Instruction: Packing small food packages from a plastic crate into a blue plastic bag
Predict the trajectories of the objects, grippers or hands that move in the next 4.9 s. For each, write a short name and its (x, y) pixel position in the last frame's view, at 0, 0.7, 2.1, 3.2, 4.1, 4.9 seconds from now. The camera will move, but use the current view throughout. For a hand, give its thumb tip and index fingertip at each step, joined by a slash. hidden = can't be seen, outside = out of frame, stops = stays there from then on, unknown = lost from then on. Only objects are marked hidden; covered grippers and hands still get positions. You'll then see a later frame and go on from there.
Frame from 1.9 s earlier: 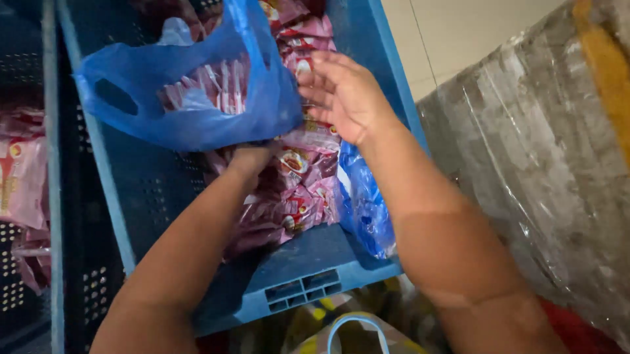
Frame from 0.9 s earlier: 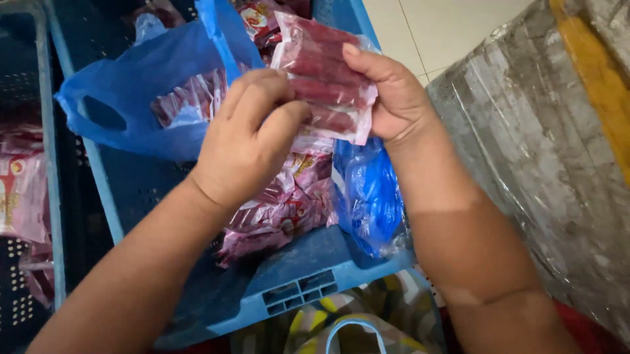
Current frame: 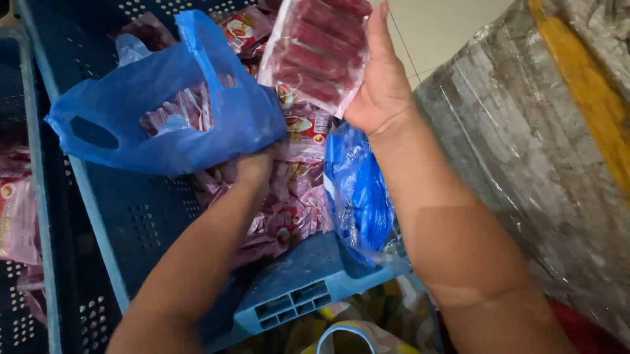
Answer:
stack of pink sausage packages: (317, 51) (328, 46) (339, 77) (316, 66) (359, 44) (363, 24)
pink sausage package: hidden (264, 141) (330, 69) hidden hidden hidden
pink sausage package: hidden hidden hidden (281, 195) (356, 37) hidden
left hand: (283, 153)/(275, 151) (229, 145)/(218, 143) unknown
right hand: (382, 8)/(310, 12) (417, 5)/(336, 6) (337, 41)/(320, 38) (356, 24)/(303, 38) (370, 16)/(342, 8) outside

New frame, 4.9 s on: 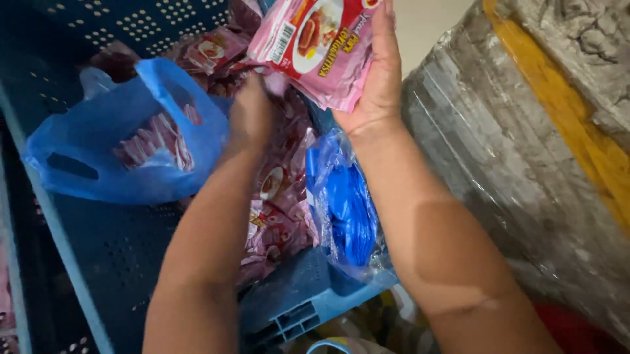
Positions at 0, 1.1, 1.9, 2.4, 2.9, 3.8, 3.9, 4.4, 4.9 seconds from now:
blue plastic bag: (133, 143) (133, 143) (133, 143) (133, 143) (133, 143) (133, 143) (133, 143) (165, 180) (187, 170)
stack of pink sausage packages: (317, 47) (332, 35) (305, 46) (276, 110) (277, 74) (262, 102) (248, 127) (53, 96) (92, 106)
pink sausage package: hidden hidden (188, 12) (279, 84) (273, 93) hidden hidden hidden hidden
left hand: (264, 101)/(261, 90) (247, 58)/(249, 48) (154, 16)/outside (236, 68)/(240, 59) (217, 94)/(228, 76) (239, 93)/(196, 25) (229, 140)/outside (18, 108)/(42, 79) (89, 111)/(72, 91)
right hand: (384, 9)/outside (386, 21)/outside (378, 10)/(314, 13) (336, 22)/(256, 42) (331, 29)/(252, 47) (312, 81)/(251, 66) (285, 95)/(252, 51) (184, 114)/(188, 61) (238, 101)/(227, 71)

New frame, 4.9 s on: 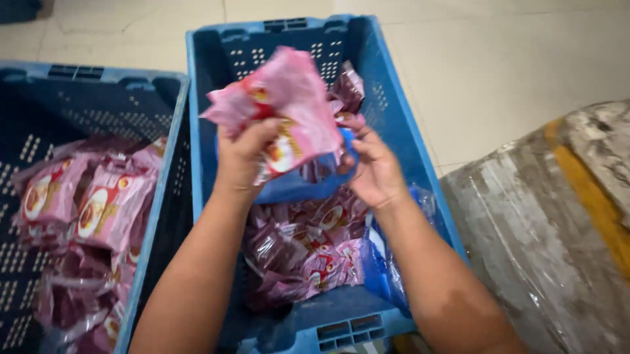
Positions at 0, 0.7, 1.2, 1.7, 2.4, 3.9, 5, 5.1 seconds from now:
blue plastic bag: (300, 179) (286, 173) (284, 183) (284, 190) (321, 187) stops
stack of pink sausage packages: (278, 116) (280, 163) (268, 169) (270, 173) (250, 184) stops
stack of pink sausage packages: hidden hidden hidden hidden hidden (376, 101) (385, 120) (382, 116)
left hand: (279, 119)/(269, 104) (279, 160)/(261, 146) (274, 166)/(241, 144) (274, 189)/(252, 154) unknown
right hand: (352, 142)/(349, 121) (334, 152)/(347, 103) (335, 167)/(347, 103) (337, 188)/(318, 145) (438, 102)/(421, 93) (406, 110)/(383, 106) (399, 111)/(384, 117) (396, 111)/(386, 112)

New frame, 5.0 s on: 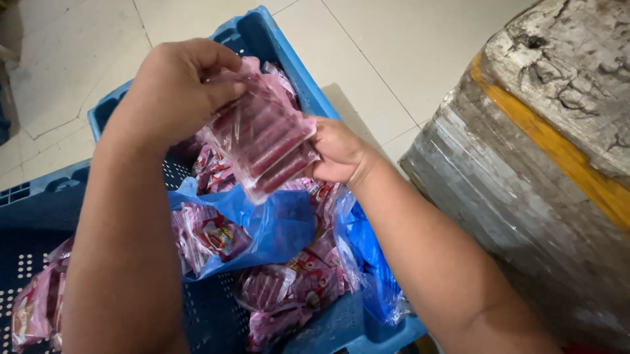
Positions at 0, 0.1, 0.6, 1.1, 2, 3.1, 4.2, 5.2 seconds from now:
stack of pink sausage packages: (271, 138) (269, 133) (287, 132) (313, 84) (313, 94) (304, 105) (306, 95) (313, 98)
pink sausage package: (258, 128) (252, 123) (278, 126) hidden hidden hidden hidden hidden
pink sausage package: hidden hidden hidden hidden (221, 68) (306, 103) hidden hidden
left hand: (236, 83)/(242, 69) (225, 79)/(231, 65) (272, 92)/(274, 76) (289, 124)/(286, 117) (197, 84)/(213, 71) (270, 109)/(261, 101) (234, 121)/(233, 108) (234, 134)/(228, 129)
right hand: (286, 119)/(272, 132) (287, 118)/(275, 124) (315, 89)/(291, 113) (332, 74)/(322, 69) (379, 62)/(317, 67) (358, 66)/(316, 76) (362, 67)/(314, 70) (374, 44)/(300, 42)

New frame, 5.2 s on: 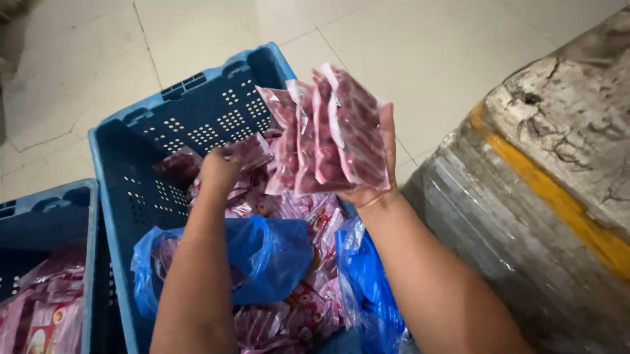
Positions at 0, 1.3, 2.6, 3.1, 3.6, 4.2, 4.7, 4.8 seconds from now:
blue plastic bag: (241, 261) (241, 261) (241, 261) (244, 266) (262, 271) (272, 257) (222, 273) (197, 286)
stack of pink sausage packages: (330, 133) (315, 153) outside outside outside (153, 325) (185, 312) (196, 301)
pink sausage package: (246, 155) (306, 135) hidden hidden hidden hidden hidden hidden
left hand: (236, 159)/(230, 153) (293, 180)/(296, 153) (63, 336)/(26, 329) (46, 283)/(59, 231) (167, 281)/(163, 263) (188, 270)/(205, 252) (233, 269)/(216, 233) (243, 263)/(214, 231)
right hand: (392, 88)/(321, 81) (350, 117)/(292, 127) (84, 186)/(82, 265) (251, 229)/(269, 194) (278, 224)/(275, 190) (282, 229)/(279, 180) (265, 238)/(263, 181) (242, 267)/(235, 199)

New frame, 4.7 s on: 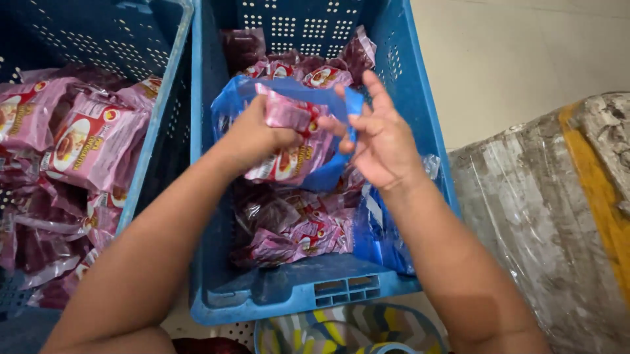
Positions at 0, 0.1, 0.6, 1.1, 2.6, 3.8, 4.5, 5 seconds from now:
blue plastic bag: (295, 138) (285, 133) (272, 135) (273, 131) (291, 126) (344, 95) (322, 126) (325, 133)
stack of pink sausage packages: (290, 140) (293, 139) (290, 145) (294, 144) (299, 119) (351, 78) hidden hidden
left hand: (305, 140)/(290, 106) (312, 140)/(282, 106) (307, 124)/(292, 114) (313, 119)/(298, 117) (255, 97)/(247, 69) (340, 49)/(340, 3) (321, 99)/(330, 94) (310, 93)/(314, 79)
right hand: (351, 123)/(366, 75) (337, 132)/(350, 74) (327, 151)/(319, 99) (328, 156)/(313, 120) (354, 92)/(352, 75) (404, 25)/(394, 4) (356, 25)/(354, 25) (298, 68)/(302, 80)

